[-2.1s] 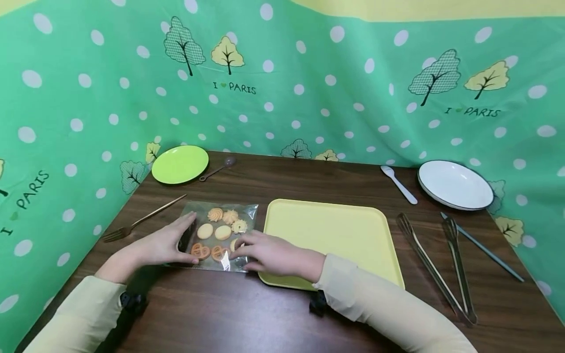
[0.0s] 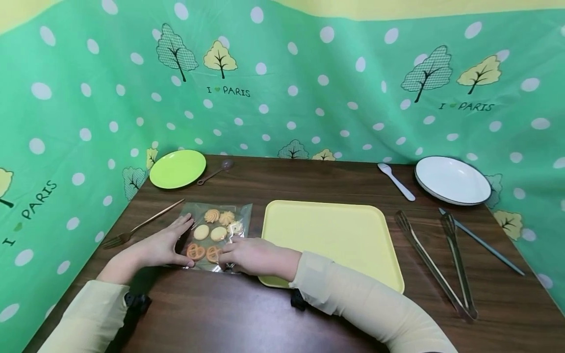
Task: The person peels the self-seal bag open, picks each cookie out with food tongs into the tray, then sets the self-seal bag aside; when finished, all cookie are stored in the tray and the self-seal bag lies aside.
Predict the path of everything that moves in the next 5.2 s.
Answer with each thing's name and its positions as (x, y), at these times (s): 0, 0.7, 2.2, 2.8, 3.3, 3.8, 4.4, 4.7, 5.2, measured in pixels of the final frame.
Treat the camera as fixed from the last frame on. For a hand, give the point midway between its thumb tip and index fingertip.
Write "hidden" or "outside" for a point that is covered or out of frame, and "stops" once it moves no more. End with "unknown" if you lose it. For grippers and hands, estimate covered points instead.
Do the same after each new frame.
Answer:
right hand: (237, 270) (245, 265) (258, 241) (246, 225) (253, 221) (258, 225) (253, 218) (263, 217) (262, 241)

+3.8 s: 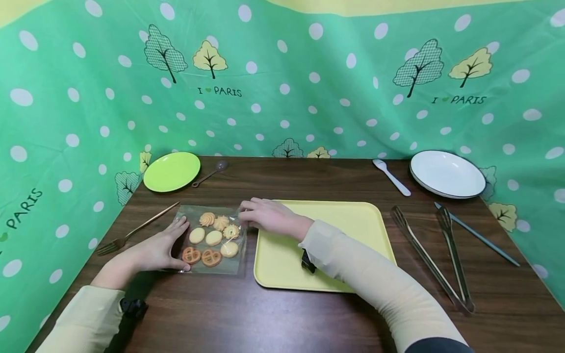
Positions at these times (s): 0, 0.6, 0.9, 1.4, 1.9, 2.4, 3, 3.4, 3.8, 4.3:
left hand: (197, 246) (196, 245) (196, 245) (196, 244) (192, 233) (192, 234) (188, 231) (184, 229) stops
right hand: (253, 225) (248, 219) (258, 218) (257, 241) (258, 250) (259, 251) (259, 250) (259, 248) (281, 246) (413, 226)

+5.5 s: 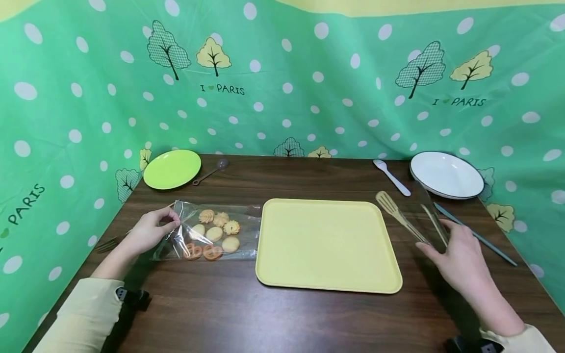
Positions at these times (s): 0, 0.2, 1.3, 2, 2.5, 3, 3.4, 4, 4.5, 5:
metal food tongs: (424, 226) (391, 217) (279, 224) (263, 221) (270, 221) (309, 216) (320, 217) (289, 221) (267, 231) (265, 233)
scalloped face cookie: (231, 227) (231, 227) (231, 227) (232, 226) (237, 225) (273, 217) (285, 217) stops
right hand: (441, 231) (410, 225) (292, 228) (279, 225) (286, 225) (323, 221) (334, 223) (305, 225) (284, 235) (281, 237)

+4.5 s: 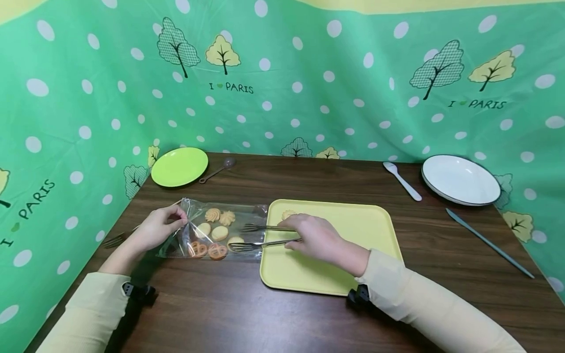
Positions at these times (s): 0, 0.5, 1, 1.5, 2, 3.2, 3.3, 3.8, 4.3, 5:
metal food tongs: (273, 236) (271, 238) (283, 232) (330, 221) (352, 224) (273, 229) (266, 230) (253, 230) (255, 229) (300, 226)
plain oval cookie: (236, 243) (235, 243) (246, 236) (293, 218) (315, 218) stops
plain oval cookie: (220, 232) (220, 232) (220, 232) (220, 232) (220, 232) (220, 232) (220, 232) (220, 232) (222, 233) (262, 225)
right hand: (290, 237) (287, 240) (300, 234) (350, 227) (371, 231) (288, 231) (283, 231) (268, 230) (271, 229) (318, 229)

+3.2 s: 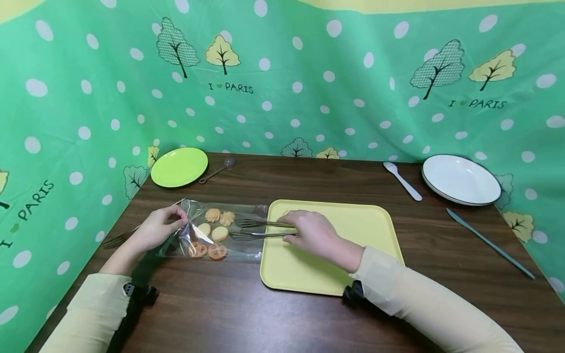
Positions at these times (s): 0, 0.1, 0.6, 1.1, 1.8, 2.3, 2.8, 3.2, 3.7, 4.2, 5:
metal food tongs: (273, 229) (266, 231) (253, 231) (255, 229) (300, 226) (354, 221) (371, 225) (376, 228) (327, 231) (278, 231) (257, 223)
plain oval cookie: (220, 233) (220, 233) (220, 233) (222, 233) (262, 225) (315, 217) (334, 218) (338, 221) stops
right hand: (288, 231) (283, 231) (268, 230) (271, 230) (318, 229) (373, 229) (391, 234) (397, 239) (346, 238) (296, 233) (274, 226)

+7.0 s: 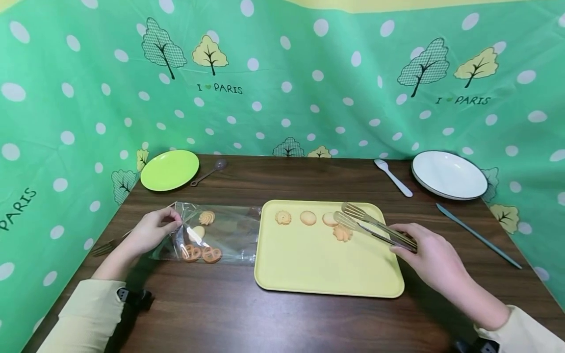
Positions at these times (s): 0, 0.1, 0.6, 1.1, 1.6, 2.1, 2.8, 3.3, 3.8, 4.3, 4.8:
metal food tongs: (379, 227) (378, 231) (384, 241) (390, 229) (326, 228) (267, 228) (231, 230) (232, 227) (264, 227) (311, 240) (318, 243)
leaf-shaped cookie: (342, 232) (342, 232) (346, 232) (356, 219) stops
plain oval cookie: (197, 232) (197, 232) (197, 232) (197, 232) (197, 232) (197, 232) (197, 232) (199, 231) (228, 229) (272, 239) (282, 243)
right hand: (400, 238) (401, 242) (408, 251) (415, 239) (345, 234) (283, 229) (248, 229) (249, 227) (282, 228) (330, 243) (337, 245)

